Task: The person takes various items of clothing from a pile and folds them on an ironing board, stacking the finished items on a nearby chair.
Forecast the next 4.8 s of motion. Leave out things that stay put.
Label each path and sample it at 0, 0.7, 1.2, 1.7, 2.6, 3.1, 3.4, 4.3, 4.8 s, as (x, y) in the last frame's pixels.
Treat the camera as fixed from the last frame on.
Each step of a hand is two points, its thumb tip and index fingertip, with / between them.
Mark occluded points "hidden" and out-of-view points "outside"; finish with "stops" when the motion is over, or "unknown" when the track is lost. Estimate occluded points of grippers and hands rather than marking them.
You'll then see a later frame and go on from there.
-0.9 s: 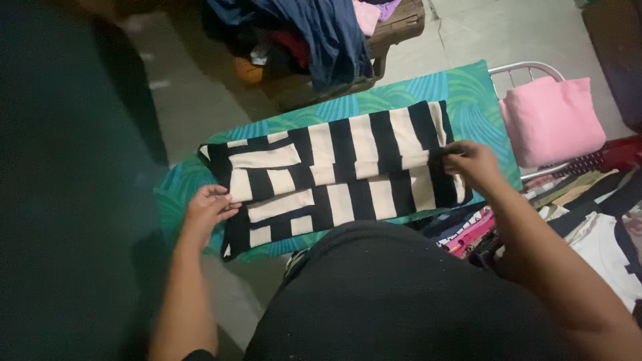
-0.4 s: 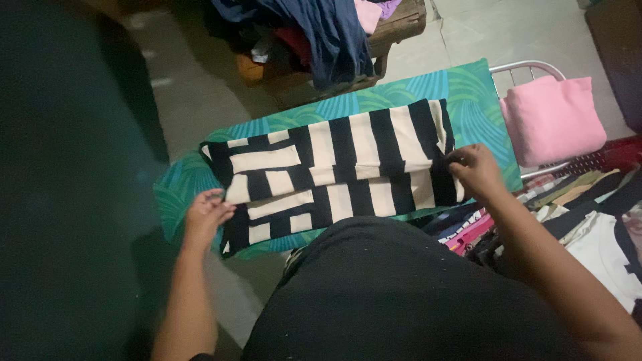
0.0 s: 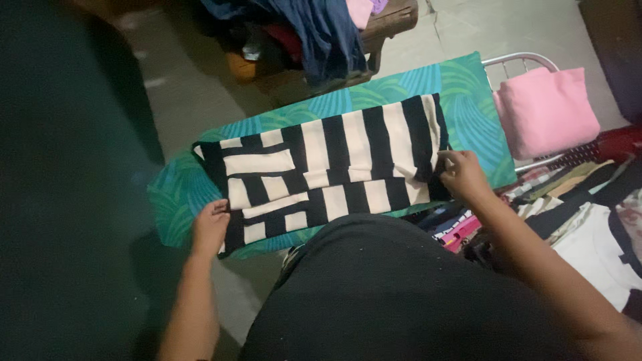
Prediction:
black and cream striped garment: (329, 170) (331, 171) (289, 181) (291, 183) (289, 184) (286, 186) (287, 186) (338, 167) (292, 182)
left hand: (230, 215)/(228, 201) (285, 189)/(291, 181) (288, 161)/(309, 164) (304, 180)/(301, 166) (275, 219)/(276, 195) (279, 138)/(263, 138) (274, 144)/(266, 132) (333, 166)/(327, 152) (262, 178)/(264, 166)
right hand: (442, 173)/(440, 156) (420, 162)/(441, 142) (331, 192)/(336, 153) (352, 190)/(355, 158) (364, 208)/(367, 168) (363, 203)/(361, 166) (361, 204)/(360, 168) (385, 157)/(386, 123) (318, 180)/(324, 144)

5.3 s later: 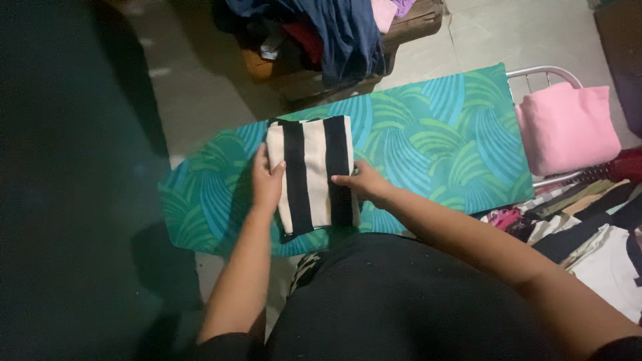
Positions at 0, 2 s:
black and cream striped garment: (312, 175) outside
left hand: (282, 165)/(272, 148) outside
right hand: (336, 179)/(347, 169) outside

